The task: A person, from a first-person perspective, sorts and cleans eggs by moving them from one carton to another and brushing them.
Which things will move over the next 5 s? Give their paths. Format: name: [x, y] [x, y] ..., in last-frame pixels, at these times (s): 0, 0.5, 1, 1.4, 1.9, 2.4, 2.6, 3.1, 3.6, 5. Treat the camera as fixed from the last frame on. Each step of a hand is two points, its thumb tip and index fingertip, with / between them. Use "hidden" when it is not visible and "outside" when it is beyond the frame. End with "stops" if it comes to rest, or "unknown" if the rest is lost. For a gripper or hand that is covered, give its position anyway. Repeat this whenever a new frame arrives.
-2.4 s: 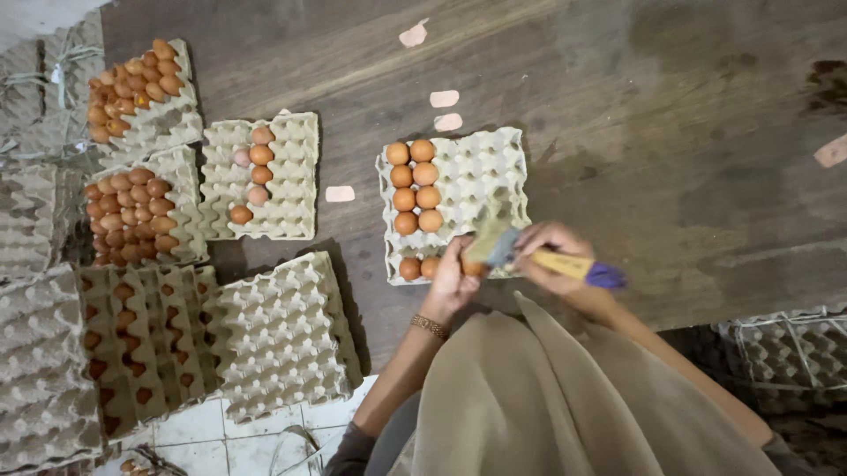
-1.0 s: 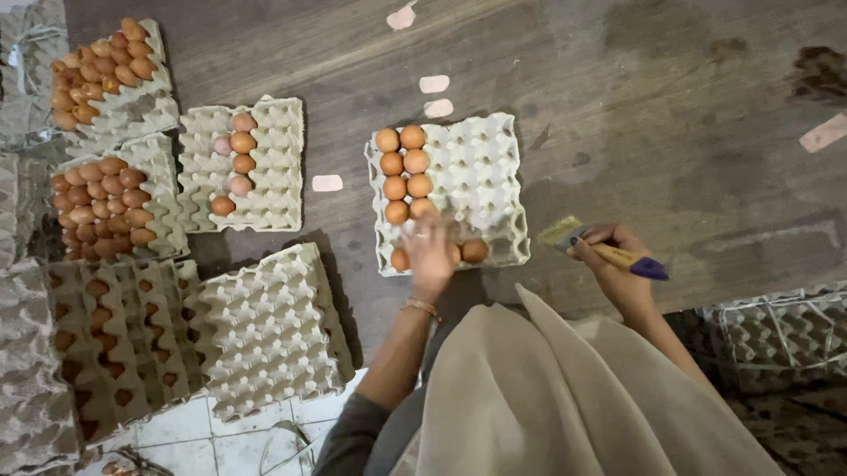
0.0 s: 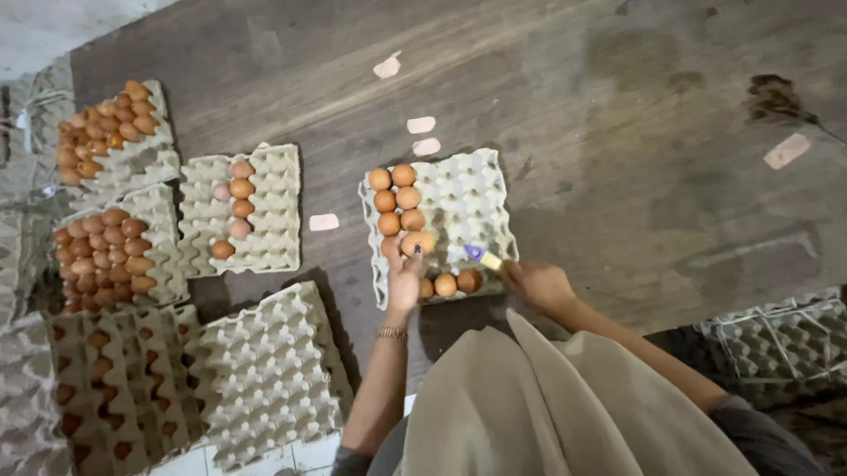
paintbrush with purple-tipped wooden handle: [500, 266] [490, 250] [497, 235] [490, 243] [366, 277] [239, 281] [213, 297] [143, 275] [138, 279] [425, 266]
brown egg: [417, 245] [406, 322] [409, 355] [405, 345] [350, 353] [329, 378] [331, 375] [313, 398] hidden [401, 298]
left hand: [418, 253]/[405, 237] [402, 315]/[408, 314] [406, 347]/[410, 350] [402, 336]/[402, 341] [344, 342]/[345, 344] [323, 365]/[321, 367] [330, 364]/[333, 362] [305, 387]/[307, 384] [312, 390]/[318, 384] [394, 288]/[404, 281]
right hand: [505, 285]/[510, 277] [504, 294]/[496, 260] [506, 268]/[517, 243] [501, 288]/[511, 259] [373, 312]/[382, 277] [262, 308]/[238, 279] [238, 317]/[213, 286] [176, 282]/[145, 267] [157, 293]/[141, 283] [387, 293]/[413, 266]

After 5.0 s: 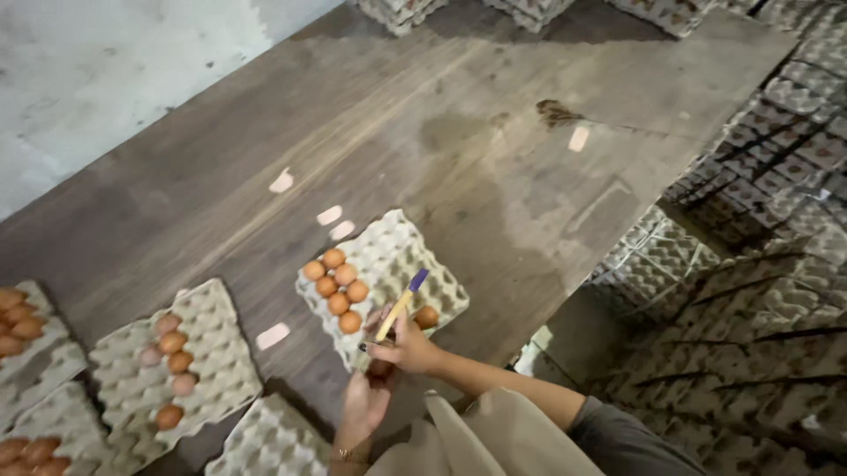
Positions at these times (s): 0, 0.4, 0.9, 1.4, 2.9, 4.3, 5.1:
paintbrush with purple-tipped wooden handle: [390, 319] [474, 268] [483, 268] [464, 244] [460, 262] [468, 260] [432, 255]
brown egg: [379, 369] [389, 345] [443, 313] stops
brown egg: [349, 321] [349, 321] [349, 321] [347, 329] [433, 293] [433, 293] hidden
brown egg: [356, 291] [356, 291] [356, 291] [356, 291] [356, 291] [358, 294] [418, 294]
left hand: [369, 361]/[375, 351] [413, 342]/[388, 338] [462, 320]/[450, 297] [362, 326]/[342, 333] [455, 314]/[423, 322] [375, 305]/[339, 308] [422, 301]/[411, 295]
right hand: [368, 358]/[381, 323] [455, 292]/[463, 276] [477, 294]/[479, 272] [463, 272]/[461, 253] [467, 280]/[462, 277] [477, 274]/[479, 273] [437, 274]/[429, 251]

